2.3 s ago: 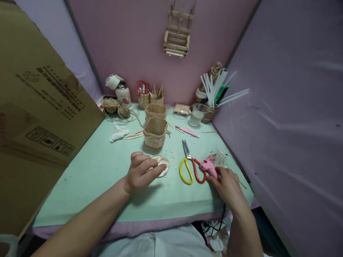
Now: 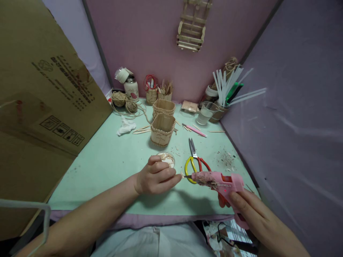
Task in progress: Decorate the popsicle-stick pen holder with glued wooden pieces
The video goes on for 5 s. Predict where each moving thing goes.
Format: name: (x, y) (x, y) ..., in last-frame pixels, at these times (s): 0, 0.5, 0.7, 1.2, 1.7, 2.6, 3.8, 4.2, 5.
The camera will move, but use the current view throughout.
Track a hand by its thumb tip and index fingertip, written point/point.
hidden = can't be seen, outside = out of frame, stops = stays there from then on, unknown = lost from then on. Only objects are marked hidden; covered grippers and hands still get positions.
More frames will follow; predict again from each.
pink hot glue gun: (224, 185) (236, 170) (228, 165) (225, 169) stops
small wooden petal piece: (182, 175) (178, 163) (174, 155) (169, 155) (167, 158) (166, 157) (173, 130) (168, 129) (169, 129)
left hand: (177, 174)/(180, 179) (173, 164)/(176, 163) (170, 154)/(171, 155) (170, 154)/(168, 155) (168, 158)/(168, 161) (168, 154)/(170, 156) (163, 117)/(165, 122) (164, 117)/(163, 122) (167, 116)/(162, 121)
right hand: (227, 192)/(223, 204) (232, 176)/(226, 174) (224, 165)/(229, 165) (191, 165)/(189, 161) (171, 163)/(167, 158) (169, 160)/(166, 156) (174, 131)/(175, 128) (168, 129)/(168, 126) (168, 128)/(169, 125)

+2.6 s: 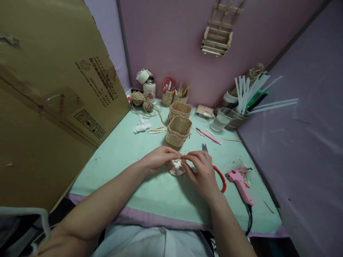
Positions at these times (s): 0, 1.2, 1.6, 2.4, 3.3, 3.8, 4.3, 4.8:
small wooden petal piece: (181, 159) (191, 133) (186, 131) (186, 131) hidden hidden hidden hidden
left hand: (184, 157)/(185, 159) (182, 119)/(182, 124) (183, 119)/(180, 124) (186, 119)/(179, 123) stops
right hand: (184, 162)/(182, 158) (192, 134)/(193, 131) (186, 132)/(186, 129) (186, 131)/(186, 128) (189, 131)/(186, 124) (192, 136)/(188, 126) stops

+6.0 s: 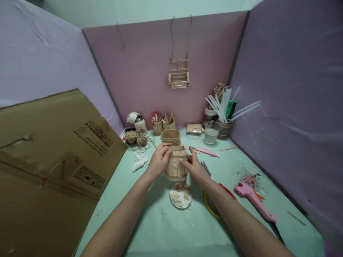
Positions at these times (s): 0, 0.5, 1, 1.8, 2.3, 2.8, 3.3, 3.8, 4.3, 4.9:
popsicle-stick pen holder: (177, 163) (178, 163) (178, 163) (173, 161) (175, 158) (175, 162) (177, 159) (174, 156) (171, 154) (171, 154)
left hand: (171, 149)/(172, 155) (171, 150)/(173, 155) (172, 150)/(173, 156) (164, 144)/(167, 143) (160, 147)/(170, 148) (165, 153)/(172, 155) (159, 150)/(175, 152) (178, 165)/(163, 147) (175, 163)/(160, 147) (161, 159)/(169, 154)
right hand: (180, 159)/(188, 144) (180, 160)/(188, 146) (179, 160)/(189, 145) (182, 163)/(179, 152) (180, 162)/(182, 150) (179, 163)/(183, 151) (181, 160)/(186, 149) (181, 160)/(189, 147) (185, 157)/(191, 148) (186, 159)/(181, 152)

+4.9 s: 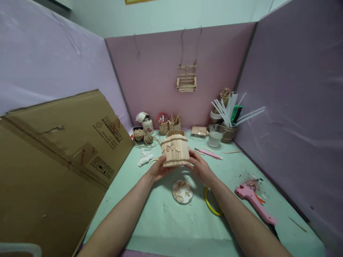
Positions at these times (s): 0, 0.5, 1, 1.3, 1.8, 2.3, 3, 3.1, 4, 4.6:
popsicle-stick pen holder: (175, 151) (180, 152) (180, 153) (185, 152) (188, 151) (181, 153) (177, 155) stops
left hand: (166, 155)/(174, 152) (172, 154)/(171, 153) (183, 167)/(167, 148) (187, 173)/(169, 151) (185, 177)/(172, 157) (184, 168)/(167, 149) (181, 170)/(164, 147) unknown
right hand: (189, 157)/(185, 151) (183, 163)/(187, 147) (185, 163)/(185, 153) (189, 162)/(187, 149) (194, 161)/(188, 150) (183, 164)/(188, 151) (185, 170)/(183, 154) (185, 171)/(183, 156) (200, 163)/(198, 163) (190, 184)/(189, 188)

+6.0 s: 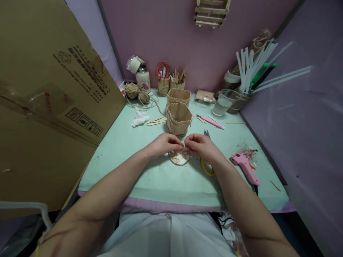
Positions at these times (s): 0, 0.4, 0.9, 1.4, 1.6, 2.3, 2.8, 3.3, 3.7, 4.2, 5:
small wooden petal piece: (183, 146) (179, 143) (178, 140) (176, 138) (175, 137) (175, 138) (179, 138) (180, 141) (181, 141) (183, 141) (184, 144)
small wooden petal piece: hidden hidden hidden hidden hidden hidden (183, 140) (183, 140) (183, 140) (185, 140) (191, 172)
left hand: (184, 148)/(184, 147) (182, 142)/(180, 142) (181, 142)/(180, 139) (179, 140)/(178, 137) (176, 139)/(177, 136) (176, 140)/(177, 137) (182, 140)/(181, 136) (182, 142)/(181, 136) (184, 142)/(182, 135) (184, 141)/(183, 139) (187, 142)/(183, 141)
right hand: (185, 142)/(186, 143) (187, 141)/(186, 142) (187, 153)/(184, 156) (189, 149)/(188, 152) (187, 149)/(186, 153) (181, 146)/(179, 148) (185, 140)/(182, 138) (184, 140)/(185, 135) (185, 140)/(185, 135) (186, 140)/(188, 135) (198, 166)/(195, 163)

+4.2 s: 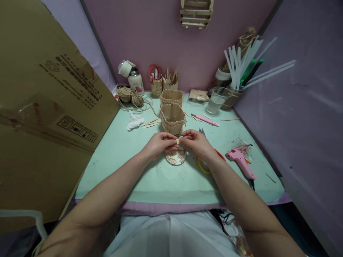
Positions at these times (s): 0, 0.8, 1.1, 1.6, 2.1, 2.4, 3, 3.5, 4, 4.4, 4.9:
pink hot glue gun: (240, 160) (240, 160) (240, 160) (238, 157) (222, 162) (211, 160) (209, 160) (208, 161) (208, 161) (240, 157) (236, 161)
small wooden petal piece: (180, 140) (188, 172) stops
right hand: (180, 140)/(182, 135) (194, 165)/(191, 163) (204, 164)/(202, 163) (234, 159)/(243, 158) (226, 168)/(214, 164) (214, 166)/(203, 164) (211, 166)/(200, 165) (211, 166)/(201, 167) (211, 167)/(201, 165) (234, 163)/(232, 156) (208, 167)/(207, 166)

